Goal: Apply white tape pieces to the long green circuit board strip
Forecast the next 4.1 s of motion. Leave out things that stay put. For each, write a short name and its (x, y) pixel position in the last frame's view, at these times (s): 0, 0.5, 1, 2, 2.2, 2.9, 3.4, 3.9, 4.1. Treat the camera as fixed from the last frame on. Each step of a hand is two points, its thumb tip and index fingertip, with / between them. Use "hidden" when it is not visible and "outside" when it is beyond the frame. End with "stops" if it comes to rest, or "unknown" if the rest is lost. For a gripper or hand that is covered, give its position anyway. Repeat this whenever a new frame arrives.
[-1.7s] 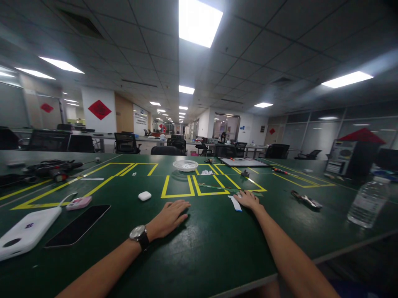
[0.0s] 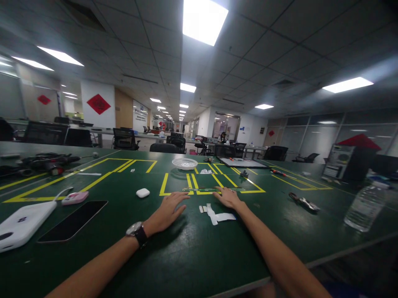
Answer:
long green circuit board strip: (213, 190) (199, 196) (194, 199) (187, 241) (186, 243) (189, 248) (188, 247) (185, 245) (185, 244)
white taped ribbon cable with blue end: (218, 216) (218, 216) (218, 216) (213, 215) (214, 219) (213, 226) (212, 225) stops
left hand: (185, 206)/(190, 198) (184, 205)/(188, 198) (185, 206)/(189, 199) (192, 220)/(196, 209) (194, 222)/(197, 211) (194, 225)/(195, 214) stops
right hand: (213, 192)/(216, 189) (194, 209)/(195, 202) (196, 203)/(199, 198) (209, 215)/(200, 209) (207, 213)/(201, 209) (200, 213)/(200, 211) stops

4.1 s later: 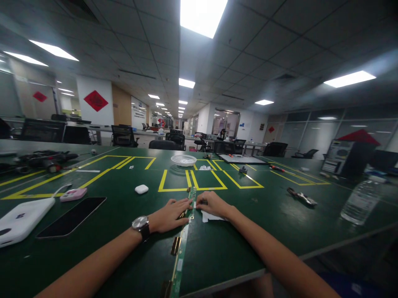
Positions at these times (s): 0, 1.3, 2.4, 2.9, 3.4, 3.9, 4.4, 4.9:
long green circuit board strip: (183, 238) (209, 189) (212, 189) (209, 189) (175, 212) (169, 233) (175, 240) (173, 241)
white taped ribbon cable with blue end: (211, 218) (227, 205) (212, 214) (215, 217) (215, 217) (210, 215) (207, 224) (206, 221)
left hand: (190, 220)/(195, 209) (184, 210)/(187, 204) (183, 211)/(188, 203) (183, 207)/(187, 201) (180, 201)/(183, 195) (180, 216)/(187, 204) (187, 217)/(190, 205) (186, 218)/(190, 205)
right hand: (198, 208)/(197, 208) (220, 195)/(225, 188) (211, 207)/(203, 212) (213, 191)/(216, 190) (191, 210)/(187, 203) (207, 215)/(194, 211) (196, 210)/(194, 208) (193, 209)/(192, 209)

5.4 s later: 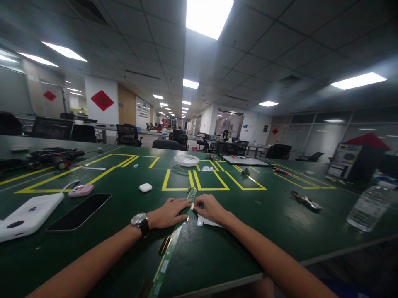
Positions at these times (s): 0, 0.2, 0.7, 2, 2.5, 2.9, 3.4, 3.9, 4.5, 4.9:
long green circuit board strip: (175, 237) (176, 232) (200, 193) (214, 188) (214, 188) (214, 188) (204, 190) (174, 227) (178, 239) (180, 239)
white taped ribbon cable with blue end: (208, 222) (212, 221) (224, 207) (226, 205) (217, 219) (218, 219) (218, 219) (215, 220) (215, 225) (212, 225)
left hand: (188, 217)/(195, 205) (189, 215)/(196, 203) (179, 196)/(184, 188) (184, 208)/(190, 198) (184, 209)/(191, 199) (185, 208)/(191, 198) (186, 203)/(193, 194) (185, 209)/(191, 201) (191, 221)/(194, 209) (192, 222)/(194, 209)
right hand: (195, 209)/(195, 209) (195, 206)/(194, 207) (218, 190)/(217, 195) (222, 198)/(219, 197) (211, 208)/(204, 211) (214, 192)/(218, 188) (204, 197)/(206, 192) (204, 217)/(191, 206) (201, 211)/(199, 209) (200, 209)/(200, 207)

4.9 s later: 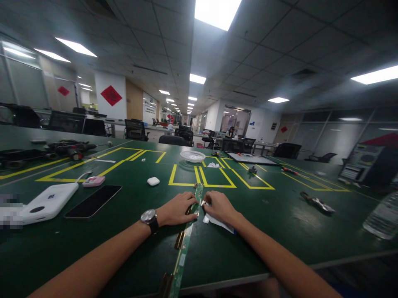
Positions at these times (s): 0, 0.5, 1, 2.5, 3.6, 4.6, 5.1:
long green circuit board strip: (187, 233) (186, 234) (185, 229) (215, 185) (217, 184) (179, 231) (185, 234)
white taped ribbon cable with blue end: (218, 222) (218, 220) (219, 219) (229, 204) (219, 215) (213, 220) (217, 223)
left hand: (199, 217)/(200, 205) (197, 219)/(201, 206) (196, 219)/(202, 203) (192, 207)/(197, 199) (191, 204)/(196, 196) (191, 209)/(197, 201) (195, 214)/(200, 202)
right hand: (206, 205)/(206, 203) (204, 205)/(206, 205) (204, 205)/(205, 205) (228, 188)/(230, 186) (220, 187)/(222, 183) (206, 211)/(198, 208) (203, 207)/(201, 204)

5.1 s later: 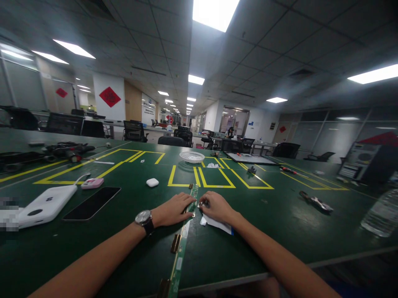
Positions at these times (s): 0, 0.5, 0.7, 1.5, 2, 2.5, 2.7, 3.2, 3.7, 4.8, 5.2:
long green circuit board strip: (184, 234) (181, 234) (181, 232) (205, 190) (215, 185) (216, 185) (216, 185) (216, 185) (214, 186) (184, 224) (192, 227)
white taped ribbon cable with blue end: (216, 223) (215, 220) (215, 220) (227, 205) (228, 201) (230, 204) (231, 203) (225, 215) (223, 212) (226, 217) (219, 219)
left hand: (194, 215)/(199, 202) (193, 217)/(200, 201) (192, 217)/(199, 201) (185, 196)/(190, 187) (189, 206)/(195, 198) (189, 205)/(195, 196) (191, 204)/(196, 197) (191, 205)/(196, 197) (191, 203)/(196, 196) (194, 210)/(199, 202) (198, 214)/(199, 199)
right hand: (202, 207)/(200, 205) (201, 207)/(200, 205) (200, 207)/(201, 206) (222, 189)/(221, 193) (227, 191)/(231, 187) (228, 190)/(231, 186) (227, 193)/(227, 190) (216, 203)/(211, 206) (219, 188)/(222, 186) (213, 206)/(207, 202) (206, 203)/(205, 201)

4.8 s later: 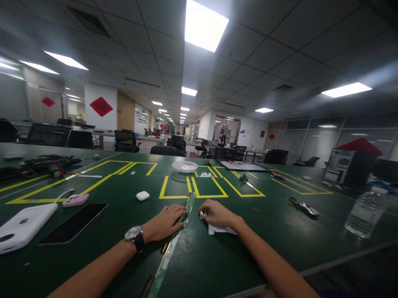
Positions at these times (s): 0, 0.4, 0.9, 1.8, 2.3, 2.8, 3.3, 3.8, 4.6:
long green circuit board strip: (175, 240) (183, 242) (179, 244) (197, 204) (210, 196) stops
white taped ribbon cable with blue end: (218, 229) (211, 231) (207, 226) (221, 216) (227, 212) (227, 214) (227, 215) (222, 225) (221, 223)
left hand: (186, 224)/(191, 215) (190, 228)/(191, 211) (189, 229)/(192, 212) (181, 211)/(186, 202) (183, 219)/(188, 211) stops
right hand: (205, 218)/(199, 214) (198, 215)/(197, 213) (195, 215)/(196, 214) (213, 200)/(211, 203) (222, 199)/(226, 196) (223, 200)/(225, 196) (222, 206)/(220, 205) (214, 215)/(207, 216) (215, 198)/(219, 195)

